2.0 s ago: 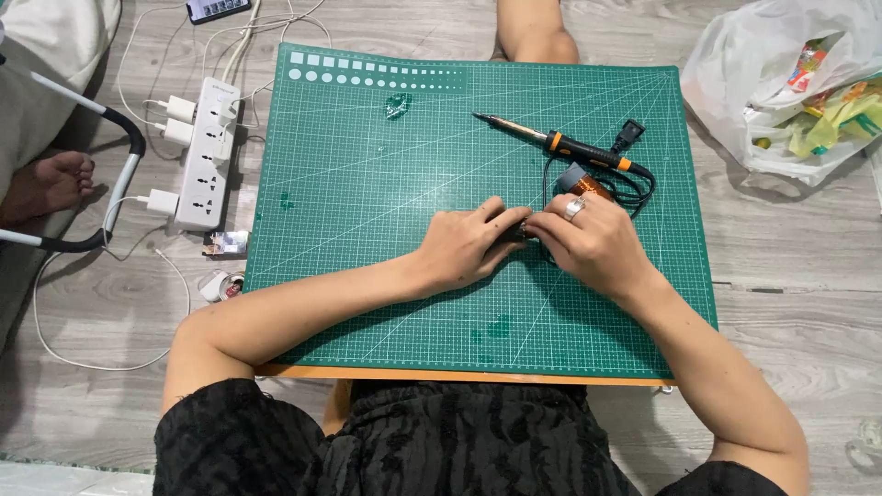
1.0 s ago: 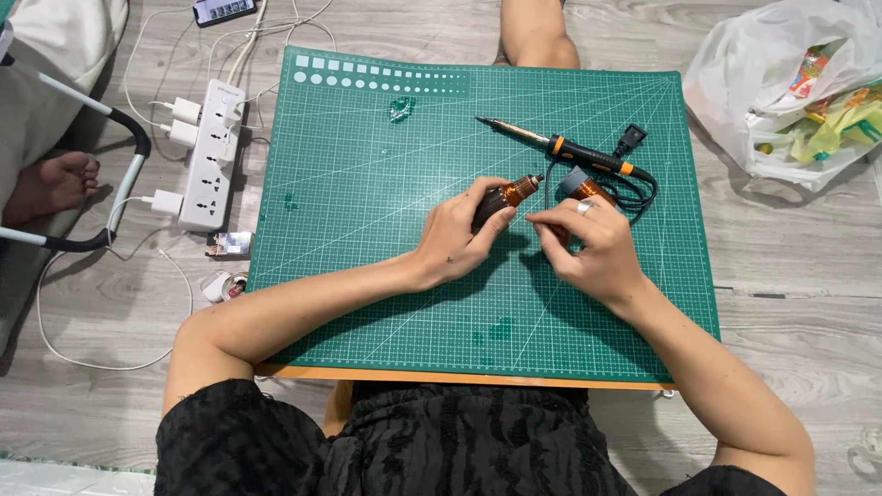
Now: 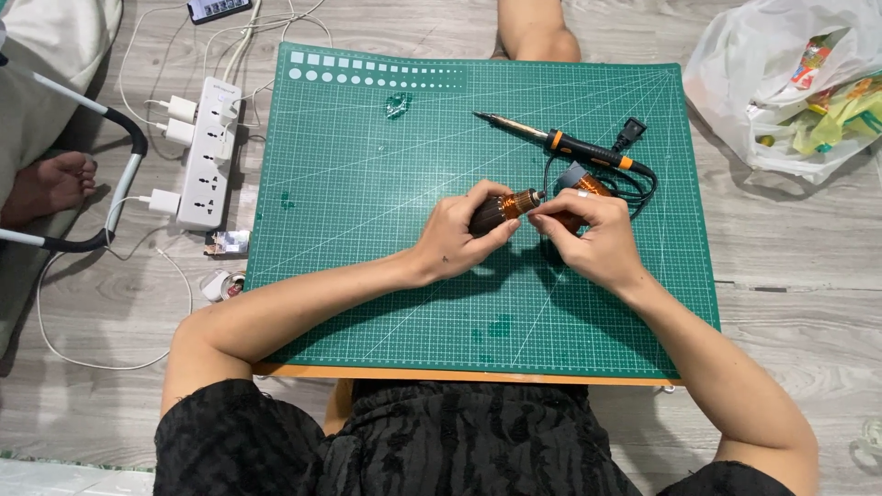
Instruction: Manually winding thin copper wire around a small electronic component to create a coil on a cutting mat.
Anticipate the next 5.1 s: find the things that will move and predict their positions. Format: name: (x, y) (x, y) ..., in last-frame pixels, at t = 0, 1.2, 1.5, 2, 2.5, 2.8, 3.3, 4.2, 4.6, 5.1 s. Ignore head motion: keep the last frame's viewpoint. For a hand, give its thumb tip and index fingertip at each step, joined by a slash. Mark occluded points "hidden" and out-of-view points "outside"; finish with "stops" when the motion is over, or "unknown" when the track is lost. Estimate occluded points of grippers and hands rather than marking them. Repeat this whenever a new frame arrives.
dark cylindrical component with copper winding: (503, 209) (517, 237) (525, 250) (511, 222) (496, 190) (495, 188) (506, 218) (513, 217) (499, 203) (493, 195)
left hand: (515, 221)/(514, 199) (522, 246)/(525, 221) (522, 261)/(525, 230) (519, 234)/(519, 204) (505, 196)/(502, 177) (507, 197)/(500, 175) (518, 228)/(520, 204) (517, 231)/(512, 195) (507, 212)/(499, 187) (495, 197)/(497, 192)
right hand: (536, 219)/(533, 219) (551, 226)/(535, 223) (544, 218)/(540, 219) (527, 222)/(529, 223) (535, 221)/(521, 190) (538, 225)/(513, 217) (551, 214)/(527, 203) (529, 222)/(525, 216) stops

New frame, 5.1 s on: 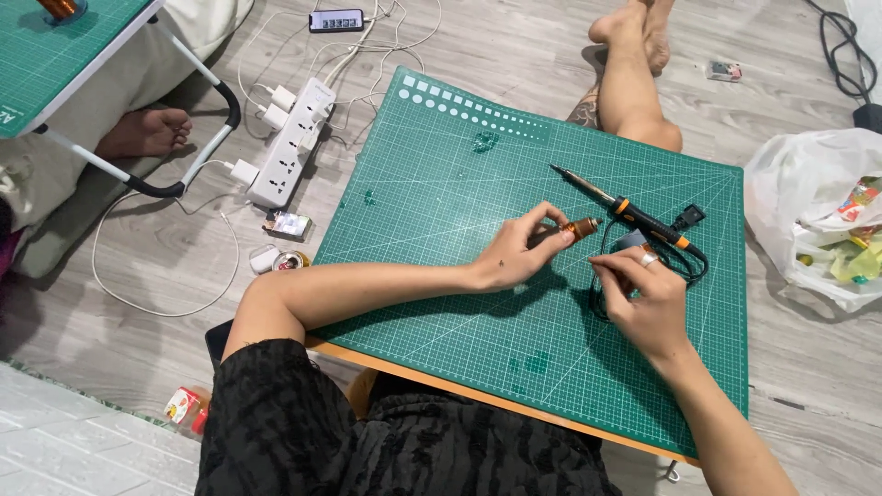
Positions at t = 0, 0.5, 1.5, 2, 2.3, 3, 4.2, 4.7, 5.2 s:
dark cylindrical component with copper winding: (565, 233) (577, 303) (579, 277) (574, 272) (573, 258) (572, 269) (563, 261) (560, 264) (577, 301)
left hand: (568, 235)/(568, 231) (573, 315)/(581, 288) (583, 290)/(587, 264) (572, 283)/(574, 253) (575, 270)/(574, 242) (578, 281)/(582, 259) (568, 273)/(566, 249) (565, 269)/(569, 254) (570, 312)/(586, 284)
right hand: (600, 260)/(592, 261) (606, 261)/(603, 259) (607, 271)/(596, 269) (600, 271)/(597, 271) (600, 269)/(592, 263) (603, 267)/(594, 265) (587, 272)/(579, 272) (587, 279)/(579, 272) (595, 283)/(584, 276)

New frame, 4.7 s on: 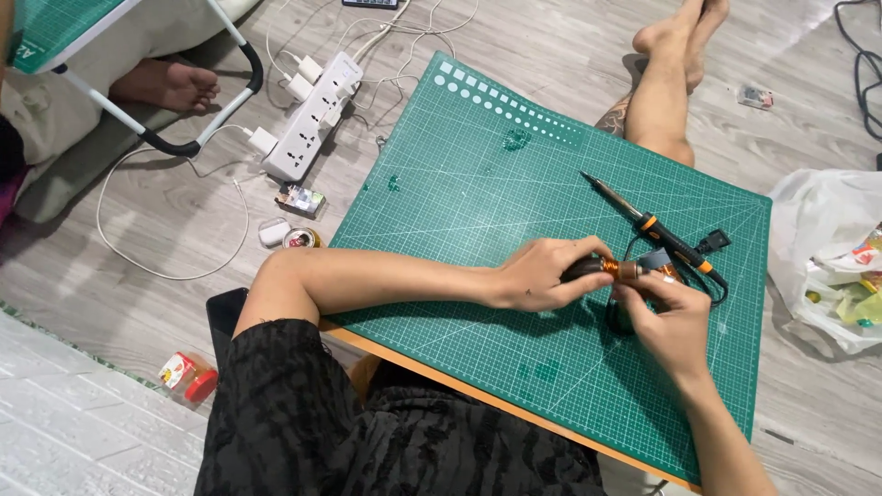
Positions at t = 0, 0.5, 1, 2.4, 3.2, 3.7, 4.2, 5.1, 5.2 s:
dark cylindrical component with copper winding: (601, 270) (612, 309) (604, 312) (607, 310) (604, 266) (603, 259) (607, 251) (600, 236) (600, 235)
left hand: (607, 275)/(611, 261) (603, 319)/(621, 293) (604, 321)/(616, 283) (601, 325)/(615, 293) (607, 282)/(610, 255) (613, 277)/(610, 255) (618, 267)/(622, 256) (611, 250)/(613, 231) (612, 250)/(614, 230)
right hand: (622, 287)/(616, 280) (630, 293)/(620, 285) (628, 290)/(631, 281) (638, 285)/(633, 285) (617, 282)/(621, 274) (615, 284)/(628, 264) (617, 282)/(630, 257) (624, 269)/(635, 255) (624, 269)/(636, 258)

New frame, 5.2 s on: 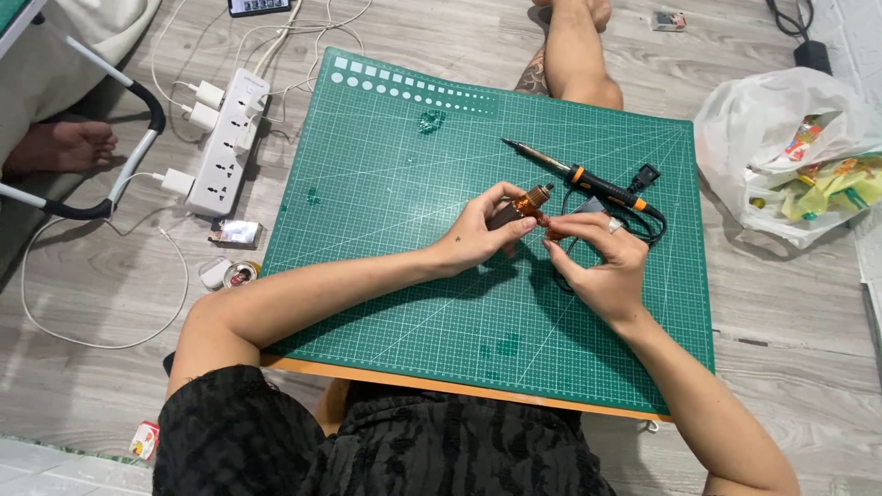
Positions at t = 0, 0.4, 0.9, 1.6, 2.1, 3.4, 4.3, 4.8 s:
right hand: (544, 237)/(551, 225) (542, 236)/(543, 227) (541, 242)/(549, 226) (540, 249)/(540, 231) (552, 240)/(544, 228) (564, 237)/(549, 229) (525, 258)/(525, 255) (530, 253)/(530, 255)

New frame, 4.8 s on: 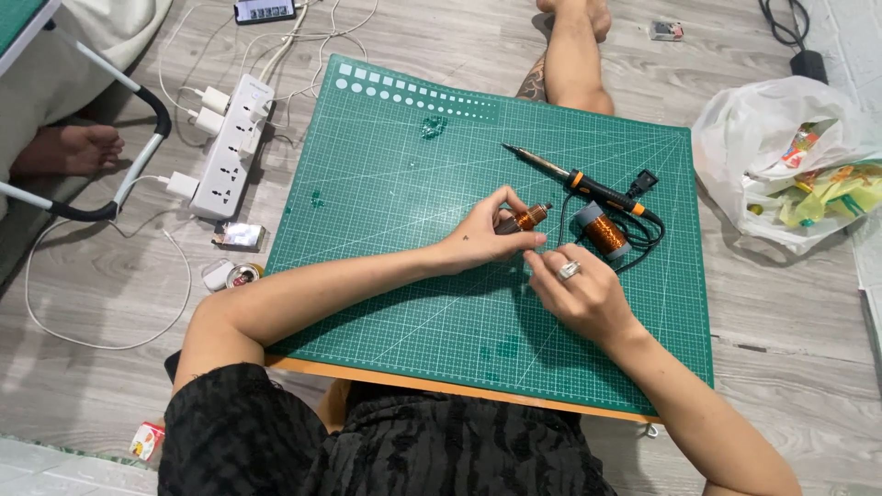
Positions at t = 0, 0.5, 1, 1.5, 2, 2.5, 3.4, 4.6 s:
dark cylindrical component with copper winding: (522, 220) (522, 222) (527, 226) (525, 222) (525, 226) (532, 267) (529, 240) (522, 229)
left hand: (538, 238)/(525, 214) (529, 212)/(522, 214) (533, 221)/(529, 217) (522, 224)/(525, 213) (520, 233)/(529, 216) (535, 276)/(541, 252) (539, 247)/(548, 226) (532, 217)/(540, 224)
right hand: (532, 258)/(532, 260) (559, 257)/(549, 230) (554, 265)/(549, 269) (556, 252)/(536, 242) (560, 262)/(531, 255) (558, 252)/(549, 251) (557, 252)/(556, 245) (553, 240)/(548, 239)

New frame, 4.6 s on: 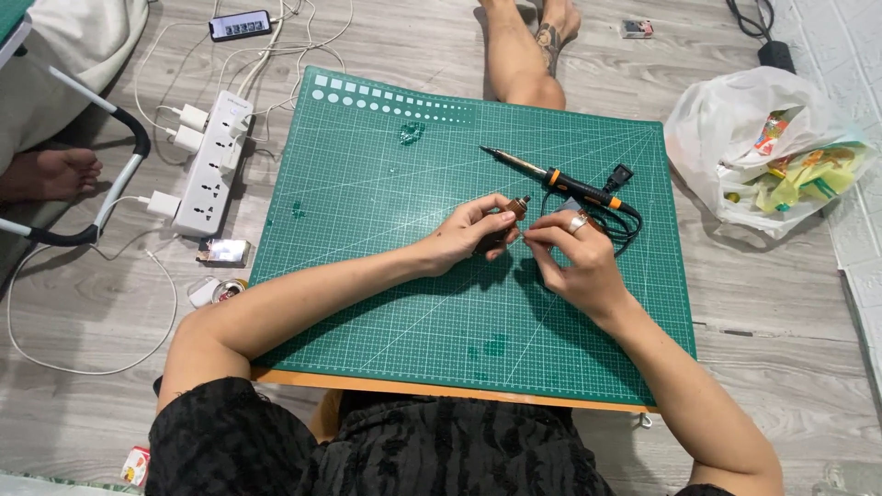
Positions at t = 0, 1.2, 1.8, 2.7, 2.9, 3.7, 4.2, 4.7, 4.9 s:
left hand: (510, 212)/(519, 219) (510, 220)/(514, 220) (516, 229)/(517, 224) (511, 219)/(514, 216) stops
right hand: (532, 234)/(526, 233) (529, 239)/(524, 231) (537, 229)/(538, 221) (541, 232)/(536, 221) (534, 240)/(526, 235) (533, 238)/(524, 230) (531, 245)/(523, 247) (541, 249)/(532, 214) (549, 247)/(537, 239)

